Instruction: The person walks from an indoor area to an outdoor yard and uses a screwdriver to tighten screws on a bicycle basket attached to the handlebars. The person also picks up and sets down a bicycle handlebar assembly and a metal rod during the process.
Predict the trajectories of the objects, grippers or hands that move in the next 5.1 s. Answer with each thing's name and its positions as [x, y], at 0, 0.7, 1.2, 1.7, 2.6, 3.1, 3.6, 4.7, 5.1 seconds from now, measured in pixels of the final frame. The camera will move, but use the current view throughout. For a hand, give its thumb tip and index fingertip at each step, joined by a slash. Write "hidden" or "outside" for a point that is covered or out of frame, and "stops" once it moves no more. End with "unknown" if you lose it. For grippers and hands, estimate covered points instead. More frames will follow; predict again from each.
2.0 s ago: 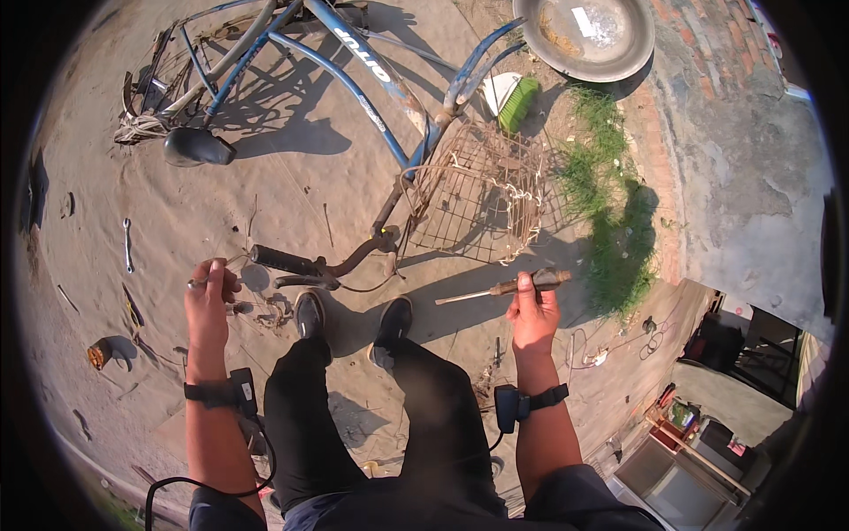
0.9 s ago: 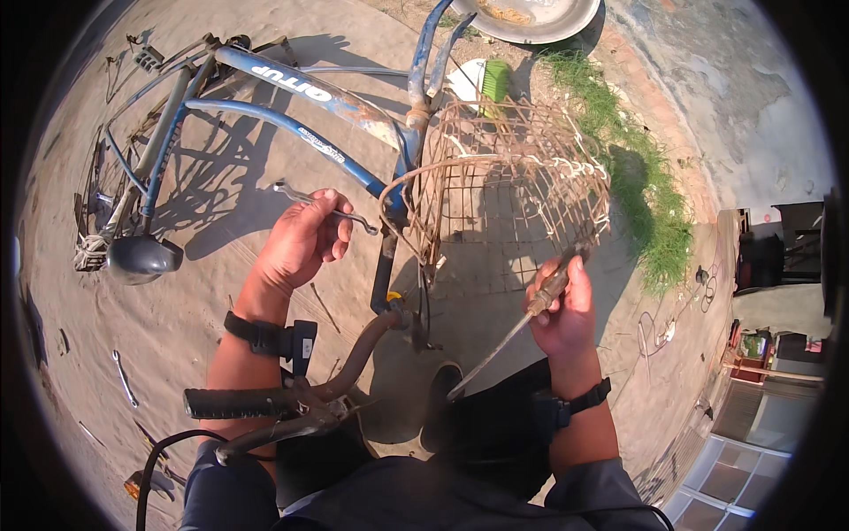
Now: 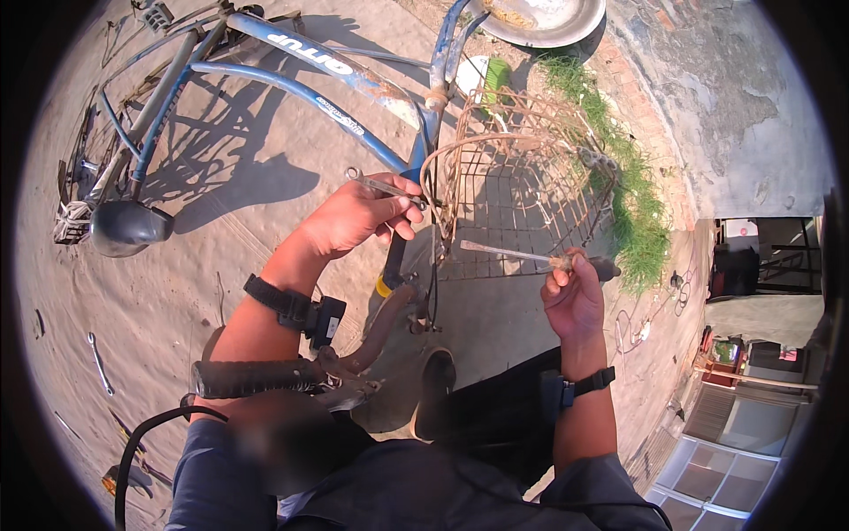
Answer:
wooden-handled screwdriver: [550, 260] [560, 253] [559, 251] [556, 247] [552, 244] [554, 244] [559, 244] [561, 249] [564, 251]
small silver wrench: [386, 189] [401, 181] [409, 187] [410, 231] [415, 236] hidden hidden hidden hidden
left hand: [408, 194]/[416, 196] [423, 186]/[424, 194] [432, 198]/[427, 212] [430, 233]/[429, 226] [430, 237]/[431, 227] [437, 186]/[432, 198] [442, 178]/[438, 189] [447, 189]/[433, 192] [440, 185]/[428, 190]
right hand: [581, 257]/[572, 256] [589, 252]/[582, 251] [589, 250]/[581, 250] [584, 244]/[576, 249] [582, 240]/[573, 243] [580, 241]/[575, 244] [583, 239]/[575, 243] [585, 245]/[577, 250] [588, 246]/[579, 250]

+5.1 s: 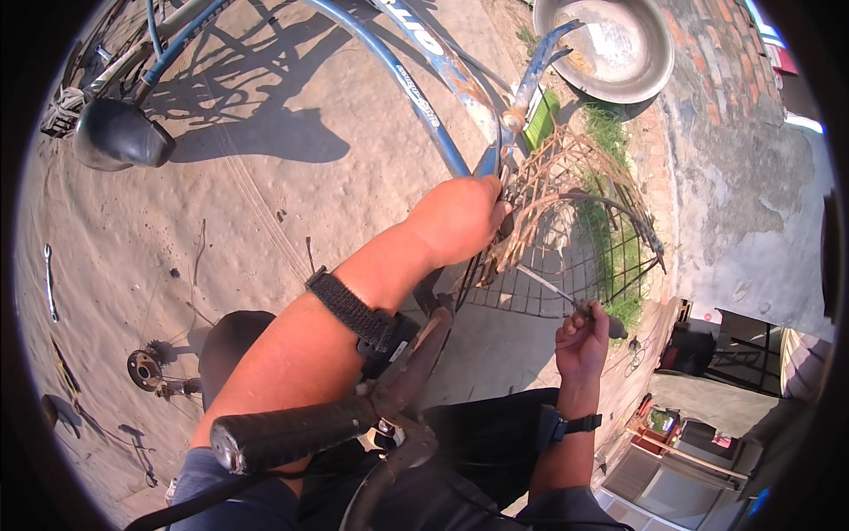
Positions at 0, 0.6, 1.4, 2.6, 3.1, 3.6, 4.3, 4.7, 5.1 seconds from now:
wooden-handled screwdriver: [576, 304] [579, 309] [572, 300] [559, 288] stops
small silver wrench: hidden hidden [448, 148] [320, 221] stops
left hand: [501, 212]/[484, 210] [507, 208]/[490, 209] [444, 175]/[432, 181] [365, 276]/[356, 269] [361, 265]/[356, 261] [369, 265]/[363, 259] stops
right hand: [599, 305]/[590, 307] [600, 310]/[591, 315] [587, 324]/[583, 296] [582, 290]/[568, 290] stops

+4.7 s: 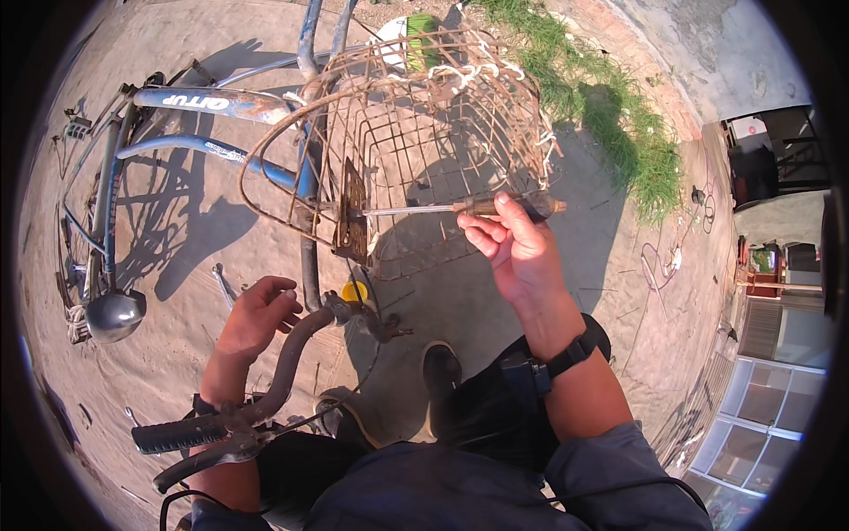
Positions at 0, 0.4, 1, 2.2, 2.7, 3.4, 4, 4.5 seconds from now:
wooden-handled screwdriver: [468, 207] [468, 209] [468, 207] [469, 218] [469, 216] [463, 218] [490, 240] [544, 132]
left hand: [290, 293]/[294, 289] [291, 294]/[293, 290] [298, 297]/[307, 292] [311, 296]/[314, 293] [310, 293]/[311, 292] [309, 294]/[312, 291] [314, 306]/[310, 294] [326, 262]/[312, 268]
right hand: [504, 197]/[495, 199] [503, 197]/[495, 200] [535, 189]/[495, 196] [540, 204]/[514, 208] [500, 229]/[503, 204] [480, 230]/[499, 219] [510, 250]/[531, 229] [529, 164]/[541, 155]

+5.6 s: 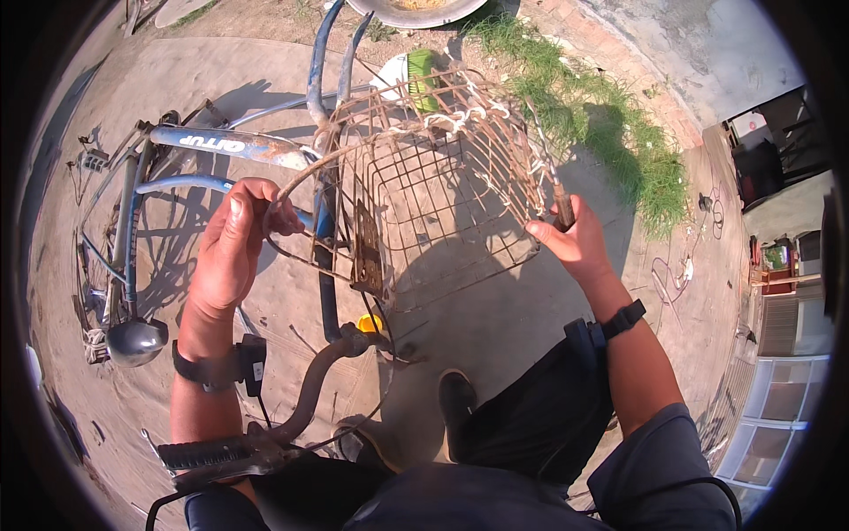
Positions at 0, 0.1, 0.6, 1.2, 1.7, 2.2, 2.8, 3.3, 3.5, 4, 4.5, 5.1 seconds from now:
wooden-handled screwdriver: [556, 183] [605, 204] [408, 309] [383, 290] [406, 282] [379, 244] [375, 215] [413, 204] [435, 198] [403, 207] [417, 195] [503, 237]
rusty wire bicycle basket: [431, 183] [438, 181] [439, 188] [451, 190] [452, 188] [449, 185] [436, 176] [422, 178] [427, 177] [425, 178] [435, 176] [447, 178]
left hand: [239, 195]/[286, 194] [247, 181]/[295, 168] [274, 178]/[323, 150] [339, 182]/[378, 129] [346, 182]/[373, 124] [299, 197]/[359, 172] [363, 278]/[358, 281] [363, 279]/[354, 284] [364, 281]/[356, 283] [366, 279]/[357, 280] [370, 278]/[361, 278] [374, 279]/[364, 276]
right hand: [541, 219]/[563, 212] [571, 220]/[580, 226] [383, 327]/[390, 290] [362, 315]/[377, 259] [369, 299]/[382, 259] [348, 272]/[369, 241] [360, 247]/[375, 233] [378, 248]/[381, 236] [389, 246]/[391, 229] [373, 246]/[383, 239] [382, 248]/[390, 216] [472, 276]/[468, 246]

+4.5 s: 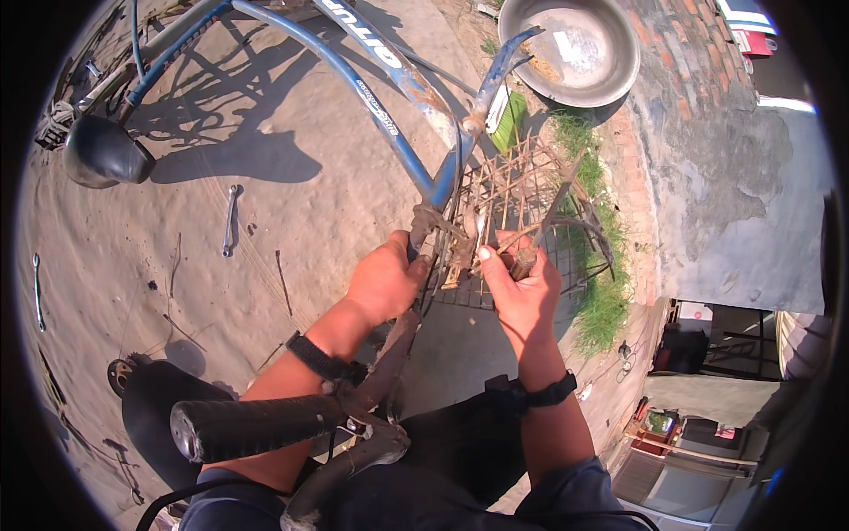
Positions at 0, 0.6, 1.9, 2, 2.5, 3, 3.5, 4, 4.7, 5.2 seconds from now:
wooden-handled screwdriver: [540, 236] [564, 297] [539, 344] [537, 339] [542, 283] [533, 289] [534, 298] [542, 297] stops
left hand: [423, 263]/[405, 257] [425, 267]/[409, 257] [420, 265]/[402, 256] [418, 263]/[400, 254] [409, 256]/[394, 249] [436, 245]/[447, 233] [447, 248]/[455, 240] [426, 211]/[421, 209] [404, 204]/[396, 205] [416, 214]/[403, 213]
right hand: [483, 254]/[499, 233] [522, 312]/[528, 288] [567, 376]/[571, 350] [569, 368]/[572, 345] [590, 305]/[592, 296] [581, 306]/[582, 298] [578, 313]/[581, 305] [587, 317]/[587, 309] [590, 315]/[587, 304] [588, 309]/[586, 299]

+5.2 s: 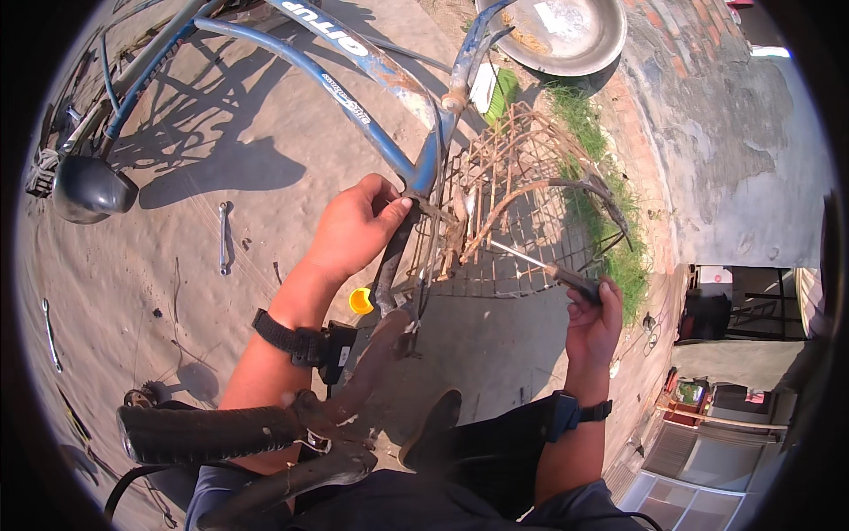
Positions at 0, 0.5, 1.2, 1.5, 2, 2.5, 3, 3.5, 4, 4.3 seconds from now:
wooden-handled screwdriver: [554, 272] [538, 266] [537, 298] [467, 276] [434, 248] [447, 247] [450, 248] [499, 282] stops
rusty wire bicycle basket: [531, 206] [531, 206] [531, 206] [531, 206] [521, 210] [527, 204] [530, 203] [512, 207] stops
left hand: [405, 204]/[393, 205] [389, 212]/[384, 210] [322, 259]/[331, 266] [305, 311]/[315, 315] [333, 352]/[336, 352] [351, 354]/[349, 352] [357, 360]/[351, 359] [370, 363]/[368, 365] [364, 357]/[359, 364] [365, 357]/[359, 365]
right hand: [606, 287]/[603, 276] [596, 283]/[594, 273] [539, 276]/[543, 264] [434, 283]/[476, 231] [413, 250]/[458, 194] [429, 252]/[454, 195] [425, 255]/[458, 193] [498, 222]/[481, 211] [508, 221]/[483, 215] [512, 219]/[483, 214]

